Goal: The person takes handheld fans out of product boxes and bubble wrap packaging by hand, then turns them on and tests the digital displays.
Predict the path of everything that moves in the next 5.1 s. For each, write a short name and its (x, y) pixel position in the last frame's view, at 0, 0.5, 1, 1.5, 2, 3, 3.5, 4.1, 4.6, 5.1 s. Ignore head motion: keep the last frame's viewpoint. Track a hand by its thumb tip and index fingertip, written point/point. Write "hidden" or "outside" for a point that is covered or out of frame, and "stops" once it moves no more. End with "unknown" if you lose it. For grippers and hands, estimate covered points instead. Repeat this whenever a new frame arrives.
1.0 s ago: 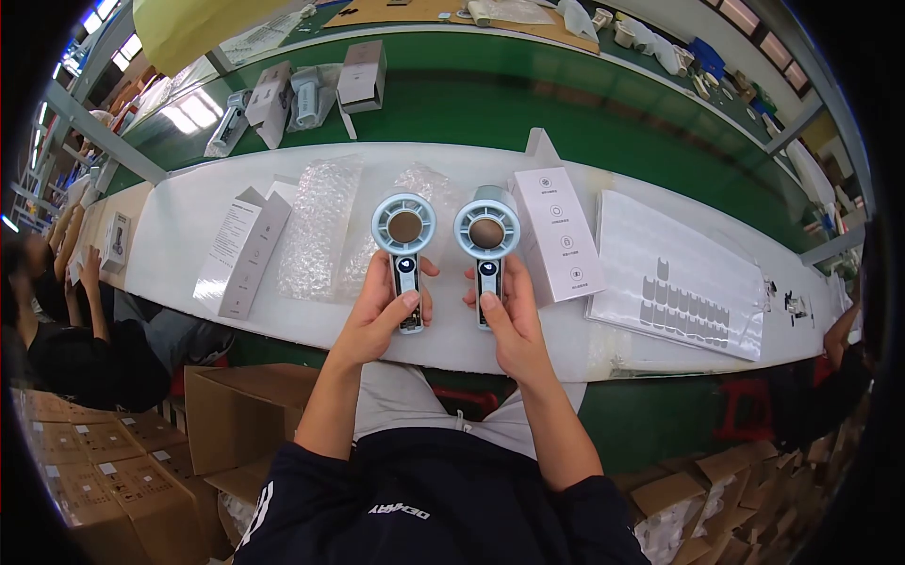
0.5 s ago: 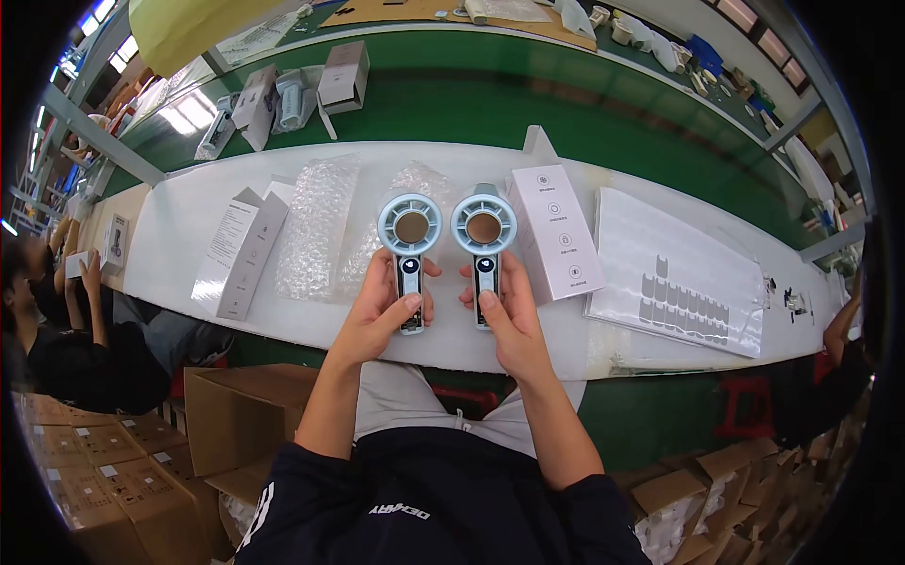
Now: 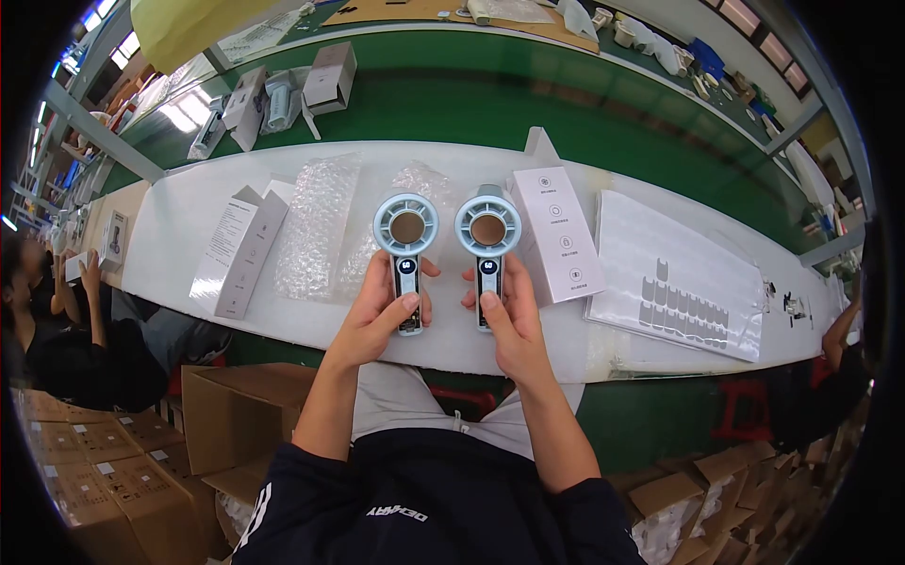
light blue handheld fan: (407, 254) (413, 253) (417, 255) (426, 253) (432, 251) (221, 533) outside (120, 548) hidden hidden
light blue handheld fan: (488, 256) (485, 255) (491, 255) (494, 253) (495, 251) (756, 454) (723, 509) (757, 496) (734, 538) (704, 480)
left hand: (415, 296)/(409, 244) (417, 292)/(413, 243) (425, 294)/(420, 243) (431, 292)/(425, 240) (437, 290)/(432, 240) (336, 504)/(255, 494) outside outside unknown
right hand: (482, 294)/(491, 249) (481, 293)/(489, 248) (486, 293)/(495, 248) (490, 290)/(496, 246) (496, 289)/(499, 246) (706, 436)/(747, 412) outside/(749, 555) (768, 516)/(768, 514) unknown

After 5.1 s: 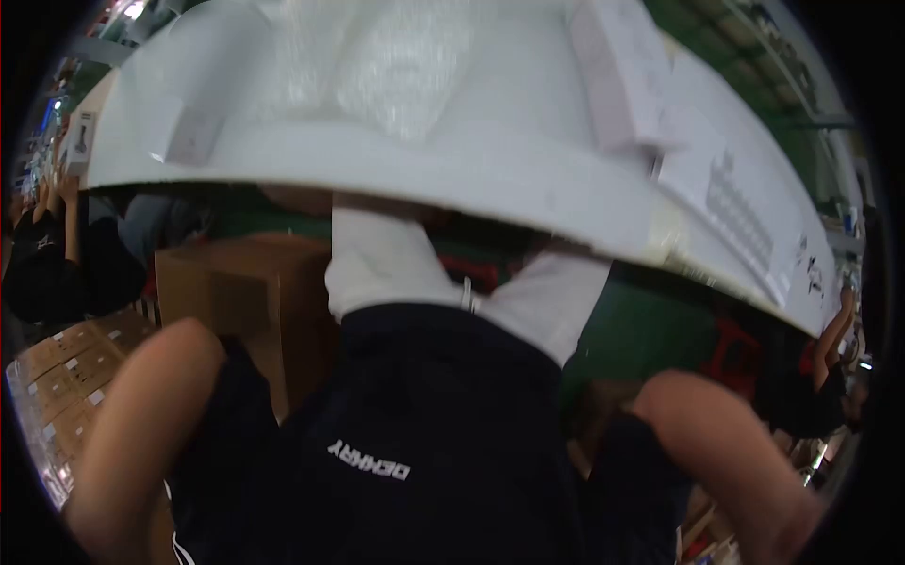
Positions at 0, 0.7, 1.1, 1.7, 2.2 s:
light blue handheld fan: hidden (138, 104) (460, 77) (468, 76) (467, 80)
light blue handheld fan: hidden (831, 263) (593, 88) (565, 91) (570, 95)

